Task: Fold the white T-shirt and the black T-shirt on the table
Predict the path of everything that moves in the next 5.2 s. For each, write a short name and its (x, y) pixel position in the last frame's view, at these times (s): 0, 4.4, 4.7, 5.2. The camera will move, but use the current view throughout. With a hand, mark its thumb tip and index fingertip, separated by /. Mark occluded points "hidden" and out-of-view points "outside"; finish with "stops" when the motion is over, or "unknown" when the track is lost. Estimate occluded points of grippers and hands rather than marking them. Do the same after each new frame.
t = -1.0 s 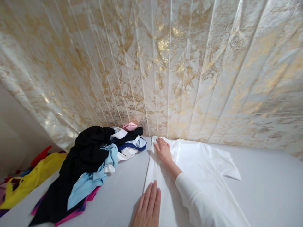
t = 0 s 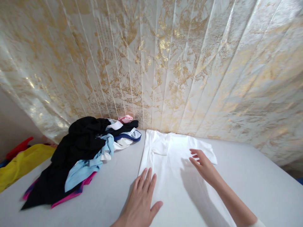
white T-shirt: (178, 175) (166, 169) stops
right hand: (191, 158)/(189, 152) (171, 139)/(167, 135) (171, 152)/(169, 145) (175, 152)/(172, 143)

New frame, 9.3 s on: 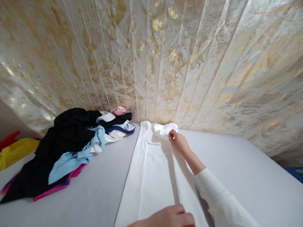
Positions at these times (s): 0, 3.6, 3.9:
right hand: (171, 137)/(169, 136) outside outside

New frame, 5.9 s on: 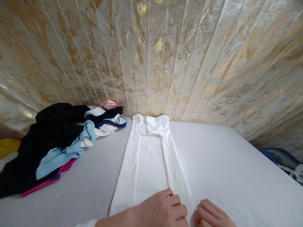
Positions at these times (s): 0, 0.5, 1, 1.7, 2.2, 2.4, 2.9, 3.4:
left hand: (185, 224)/(177, 224) (178, 214)/(187, 206) (175, 223)/(185, 216) (172, 197)/(182, 186) (146, 150)/(144, 137) (146, 153)/(141, 138) (142, 149)/(139, 137) (140, 146)/(139, 136)

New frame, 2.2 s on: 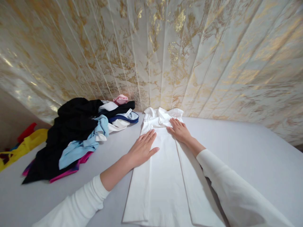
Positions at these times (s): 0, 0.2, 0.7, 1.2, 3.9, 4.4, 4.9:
white T-shirt: (165, 158) (164, 156) (164, 157) (163, 164) (163, 156) (166, 156) (164, 158)
left hand: (159, 149)/(157, 134) (159, 152)/(153, 135) (155, 147)/(152, 134) (153, 144)/(151, 133) unknown
right hand: (168, 128)/(170, 121) (168, 129)/(171, 121) (173, 142)/(175, 131) (178, 176)/(170, 172) (180, 125)/(176, 121) (171, 153)/(173, 138) (168, 166)/(171, 148)

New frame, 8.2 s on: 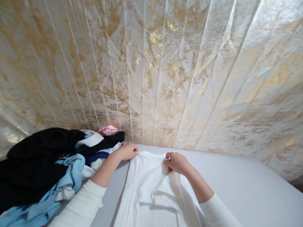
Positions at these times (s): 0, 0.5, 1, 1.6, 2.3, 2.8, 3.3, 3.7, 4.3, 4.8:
white T-shirt: (156, 199) (156, 200) (158, 201) (160, 199) (162, 201) (161, 202) (158, 203) (157, 203) stops
left hand: (140, 153)/(139, 150) (139, 153)/(138, 150) (144, 188)/(154, 176) (153, 197)/(160, 179) (156, 177)/(159, 170) unknown
right hand: (167, 162)/(166, 165) (167, 162)/(166, 163) (171, 167)/(166, 164) (180, 161)/(176, 167) (182, 159)/(175, 158) (174, 154)/(171, 154) (165, 166)/(160, 156) (154, 182)/(153, 165) (152, 185)/(148, 168) (158, 173)/(159, 159)

